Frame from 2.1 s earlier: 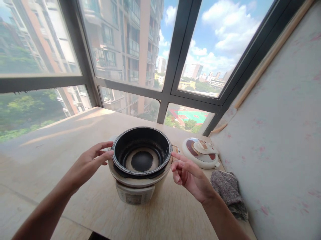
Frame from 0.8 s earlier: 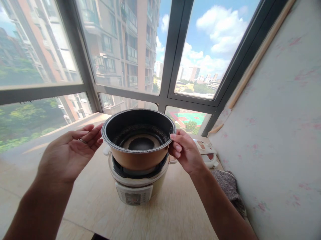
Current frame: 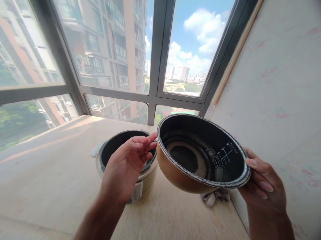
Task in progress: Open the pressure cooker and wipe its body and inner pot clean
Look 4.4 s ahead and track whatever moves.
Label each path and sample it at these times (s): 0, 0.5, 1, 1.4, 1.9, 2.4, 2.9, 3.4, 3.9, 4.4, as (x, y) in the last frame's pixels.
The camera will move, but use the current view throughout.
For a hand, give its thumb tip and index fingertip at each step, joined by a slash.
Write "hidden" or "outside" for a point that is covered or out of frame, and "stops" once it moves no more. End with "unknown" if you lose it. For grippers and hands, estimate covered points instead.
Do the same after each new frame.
black and copper inner pot: (202, 154) (216, 178) (203, 190) (193, 188) (189, 185) (188, 182) (188, 182) (188, 182) (188, 182) (200, 184)
gray-purple cleaning cloth: (216, 197) (216, 197) (216, 197) (216, 197) (216, 197) (216, 197) (216, 197) (210, 165) (217, 167) (216, 154)
left hand: (143, 143)/(147, 142) (169, 167)/(173, 168) (169, 184)/(173, 184) (165, 191)/(168, 187) (164, 187)/(166, 187) (168, 189)/(165, 181) (172, 190)/(162, 174) (171, 189)/(162, 175) (171, 189)/(165, 175) (187, 189)/(181, 171)
right hand: (243, 159)/(235, 154) (256, 192)/(247, 180) (234, 206)/(231, 202) (222, 201)/(220, 199) (215, 196)/(215, 195) (214, 190)/(214, 194) (215, 177)/(220, 173) (213, 174)/(216, 168) (219, 173)/(228, 165) (230, 166)/(244, 154)

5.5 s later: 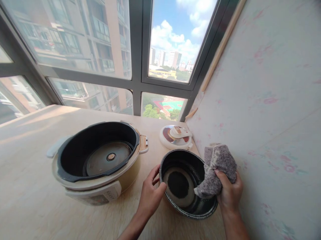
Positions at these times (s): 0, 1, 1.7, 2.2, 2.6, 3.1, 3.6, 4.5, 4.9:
black and copper inner pot: (187, 184) (173, 177) stops
gray-purple cleaning cloth: (217, 170) (182, 172) (120, 176) (121, 181) (141, 187) (142, 196) (137, 203) (154, 191) (149, 192)
left hand: (163, 183)/(163, 164) (163, 191)/(162, 170) (155, 209)/(144, 172) (146, 193)/(144, 173) (156, 195)/(150, 172) (159, 199)/(156, 178) (151, 190)/(155, 187) (154, 187)/(157, 172) (174, 215)/(150, 168)
right hand: (215, 168)/(220, 165) (190, 171)/(200, 157) (148, 190)/(151, 163) (143, 201)/(146, 167) (154, 195)/(161, 158) (161, 199)/(166, 158) (167, 189)/(164, 161) (171, 175)/(174, 158) (181, 190)/(170, 161)

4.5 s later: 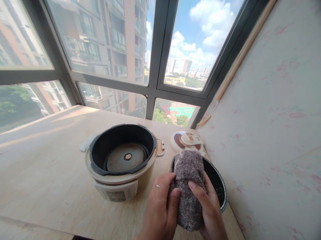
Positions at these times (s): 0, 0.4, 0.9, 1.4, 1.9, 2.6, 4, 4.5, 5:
gray-purple cleaning cloth: (189, 189) (187, 187) (166, 182) (91, 150) (134, 145) (131, 146) (127, 168) (130, 161) (137, 146)
left hand: (174, 189)/(176, 175) (197, 219)/(168, 171) (173, 199)/(158, 163) (107, 157)/(91, 143) (130, 157)/(130, 146) (127, 156)/(130, 139) (113, 170)/(135, 165) (114, 161)/(131, 153) (129, 151)/(138, 141)
right hand: (191, 180)/(190, 164) (204, 195)/(188, 166) (202, 192)/(167, 168) (174, 175)/(162, 159) (160, 148)/(160, 136) (149, 146)/(148, 132) (152, 145)/(148, 137) (152, 145)/(147, 139) (152, 145)/(147, 140)

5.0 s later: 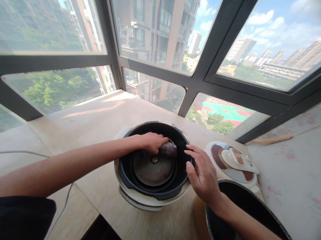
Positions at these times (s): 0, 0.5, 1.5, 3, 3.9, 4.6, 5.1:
gray-purple cleaning cloth: (167, 149) (153, 176) (165, 149) (156, 174) hidden (163, 133) (164, 165)
left hand: (157, 152)/(168, 142) (144, 170)/(160, 177) (155, 151)/(167, 145) (151, 174)/(161, 172) unknown

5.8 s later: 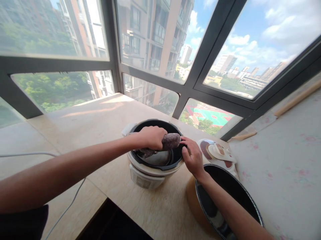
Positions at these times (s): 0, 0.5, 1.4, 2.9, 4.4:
gray-purple cleaning cloth: (166, 142) (141, 124) (172, 123) (172, 168) (161, 120)
left hand: (159, 148)/(162, 141) (147, 120)/(143, 114) (180, 124)/(179, 120) (163, 170)/(178, 167) (159, 122)/(167, 116)
right hand: (184, 147)/(179, 144) (184, 147)/(180, 144) (184, 147)/(181, 142) (190, 147)/(188, 141) (189, 149)/(188, 142)

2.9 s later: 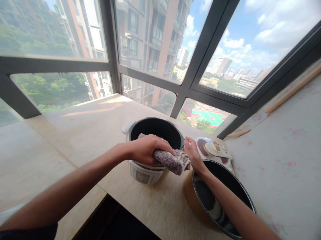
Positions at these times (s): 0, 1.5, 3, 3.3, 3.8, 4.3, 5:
gray-purple cleaning cloth: (170, 160) (159, 118) (168, 148) (158, 152) (158, 135) (162, 142) (158, 154)
left hand: (161, 162)/(175, 159) (157, 120)/(164, 114) (164, 147)/(166, 149) (150, 148)/(156, 153) (154, 133)/(158, 133) (158, 142)/(168, 140) (157, 153)/(169, 162)

